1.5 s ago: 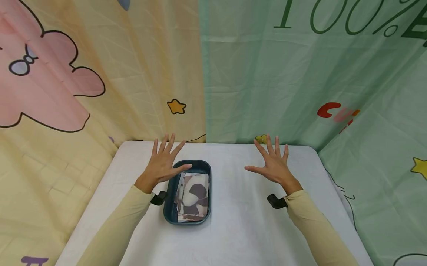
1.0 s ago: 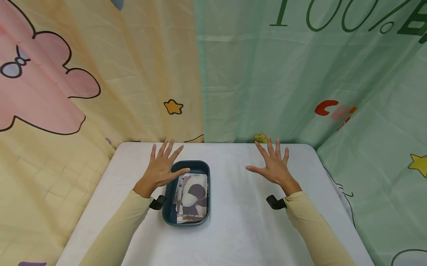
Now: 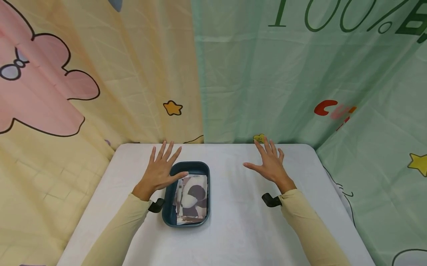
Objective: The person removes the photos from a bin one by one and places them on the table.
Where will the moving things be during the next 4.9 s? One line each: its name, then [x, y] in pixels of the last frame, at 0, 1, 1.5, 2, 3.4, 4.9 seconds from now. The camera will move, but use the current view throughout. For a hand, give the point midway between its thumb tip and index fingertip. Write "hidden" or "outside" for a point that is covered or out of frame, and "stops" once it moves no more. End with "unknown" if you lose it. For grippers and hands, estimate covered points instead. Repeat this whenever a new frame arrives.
panda back-view photo: [194, 197] [194, 197] [194, 197] [194, 197] [190, 204] [198, 179]
left hand: [182, 161] [174, 188] [169, 193] stops
right hand: [249, 153] [220, 157] [199, 170] [190, 177] [182, 188] [201, 161]

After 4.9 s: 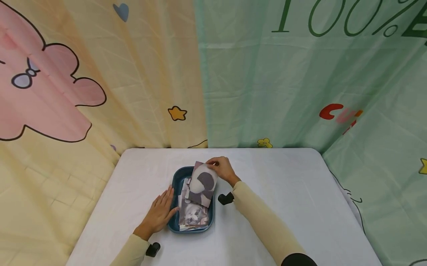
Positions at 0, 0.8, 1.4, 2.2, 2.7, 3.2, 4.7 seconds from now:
panda back-view photo: [202, 184] [231, 172] [231, 177] stops
left hand: [173, 200] [172, 200] [172, 200] [173, 200] [174, 205] [175, 214] unknown
right hand: [205, 165] [231, 154] [231, 158] [200, 176] [189, 189] [191, 193] [189, 185]

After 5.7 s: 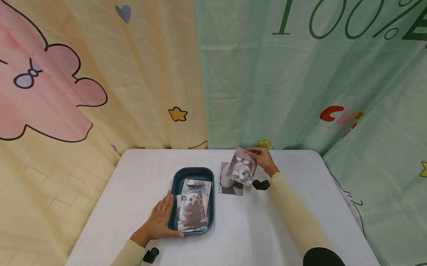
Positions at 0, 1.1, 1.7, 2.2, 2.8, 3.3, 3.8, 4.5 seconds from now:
grey animal with white paws photo: [242, 167] [258, 177] stops
chubby hamster photo: [191, 211] [191, 211] [191, 211] [191, 211] [190, 213] [190, 212] [193, 209] [207, 194]
right hand: [245, 152] [251, 161] [211, 175] [188, 190] [184, 201] [186, 196] [193, 196] [213, 179]

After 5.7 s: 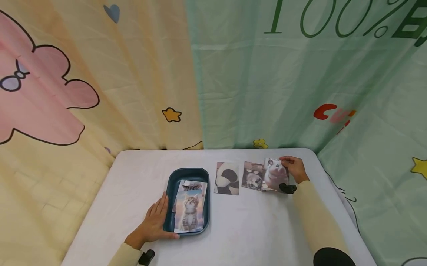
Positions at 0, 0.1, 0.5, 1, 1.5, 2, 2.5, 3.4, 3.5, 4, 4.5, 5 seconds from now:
kitten on pastel background photo: [189, 212] [189, 212] [189, 212] [189, 212] [189, 212] [189, 212] [189, 212] [187, 212] [186, 212] [188, 211] [194, 204] [206, 193]
right hand: [280, 161] [284, 162] [289, 165] [264, 165] [231, 172] [203, 179] [184, 190] [181, 197] [182, 198] [185, 195] [194, 187] [213, 176]

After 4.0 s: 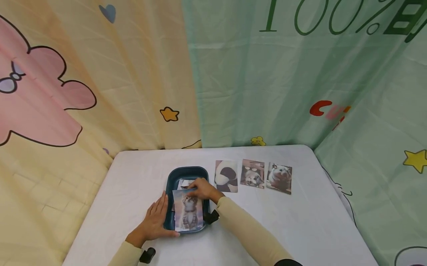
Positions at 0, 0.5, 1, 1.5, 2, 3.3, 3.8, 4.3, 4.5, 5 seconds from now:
kitten on pastel background photo: [188, 210] [194, 202] [205, 191] [239, 185] [286, 192] [310, 201] stops
right hand: [184, 194] [194, 185] [213, 174] [247, 168] [293, 176] [299, 179] [260, 172] [220, 173] [206, 174] [181, 187]

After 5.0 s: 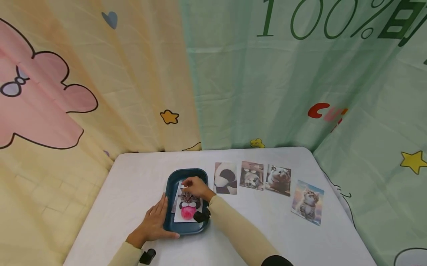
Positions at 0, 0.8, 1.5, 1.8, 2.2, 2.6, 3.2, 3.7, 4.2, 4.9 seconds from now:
tabby cat with pink ball photo: [189, 202] [190, 211] [188, 212] [188, 212] [191, 208] [200, 198] [232, 201] [229, 217] stops
right hand: [180, 188] [181, 197] [184, 198] [186, 196] [192, 192] [205, 183] [235, 185] [231, 199] [220, 190] [187, 188]

